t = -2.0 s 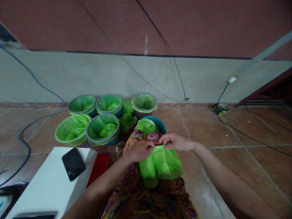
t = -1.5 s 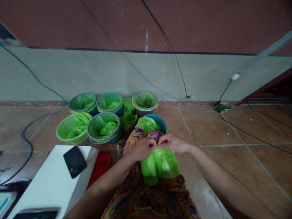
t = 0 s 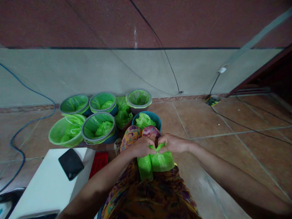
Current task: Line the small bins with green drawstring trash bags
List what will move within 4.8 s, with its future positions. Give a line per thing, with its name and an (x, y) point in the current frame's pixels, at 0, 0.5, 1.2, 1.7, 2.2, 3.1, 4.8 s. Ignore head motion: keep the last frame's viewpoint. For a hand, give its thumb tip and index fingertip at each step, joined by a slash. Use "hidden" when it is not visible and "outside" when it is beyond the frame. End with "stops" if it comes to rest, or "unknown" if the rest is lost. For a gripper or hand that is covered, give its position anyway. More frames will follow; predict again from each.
roll of green trash bags: (145, 167) (145, 167) (145, 170) (146, 172) (146, 174) (145, 173) (31, 190)
green drawstring trash bag: (162, 160) (164, 158) (166, 161) (169, 161) (166, 161) (174, 148) (154, 114)
left hand: (156, 152)/(154, 153) (154, 152)/(154, 151) (156, 158)/(156, 159) (159, 165)/(158, 161) (160, 166)/(159, 167) (143, 163)/(147, 160) unknown
right hand: (159, 154)/(160, 152) (162, 150)/(161, 149) (165, 160)/(165, 159) (166, 158)/(162, 156) (164, 168)/(162, 169) (173, 141)/(174, 144) (151, 107)/(153, 106)

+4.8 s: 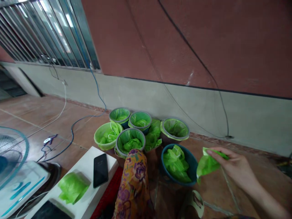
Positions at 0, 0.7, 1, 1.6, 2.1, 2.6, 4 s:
green drawstring trash bag: (208, 163) (203, 165) (206, 167) (182, 148) (177, 158) (175, 164) (202, 163)
right hand: (207, 152)/(207, 151) (200, 152)/(197, 152) (198, 149)/(195, 150) (195, 157)/(193, 145) (206, 159)/(202, 161) (192, 165)/(191, 162) (187, 168)/(185, 164)

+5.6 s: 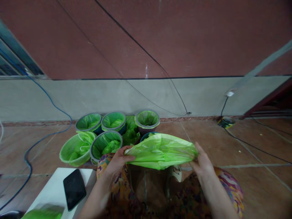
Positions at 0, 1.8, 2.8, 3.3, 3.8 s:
green drawstring trash bag: (161, 151) (163, 146) (161, 154) (175, 131) (160, 147)
left hand: (134, 155)/(133, 148) (124, 134)/(124, 129) (143, 145)/(147, 138) (125, 123)/(126, 116) (125, 140)/(128, 134)
right hand: (191, 144)/(188, 146) (201, 148)/(198, 140) (185, 147)/(179, 138) (236, 133)/(231, 121) unknown

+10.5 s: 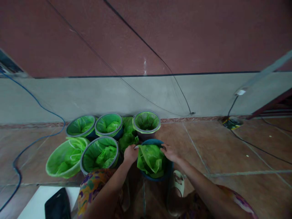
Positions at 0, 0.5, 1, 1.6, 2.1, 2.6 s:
left hand: (137, 148)/(138, 152) (143, 163)/(137, 162) (130, 154)/(131, 154) (143, 167)/(139, 161) (133, 155)/(132, 152) (143, 146)/(144, 146)
right hand: (161, 149)/(161, 146) (163, 172)/(159, 163) unknown

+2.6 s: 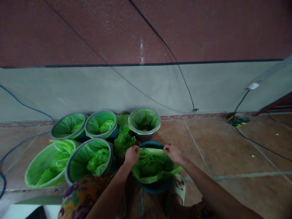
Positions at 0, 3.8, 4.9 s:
left hand: (139, 150)/(140, 150) (155, 159)/(156, 154) (157, 146)/(158, 144)
right hand: (165, 150)/(163, 152) (174, 161)/(172, 160) (168, 156)/(167, 152)

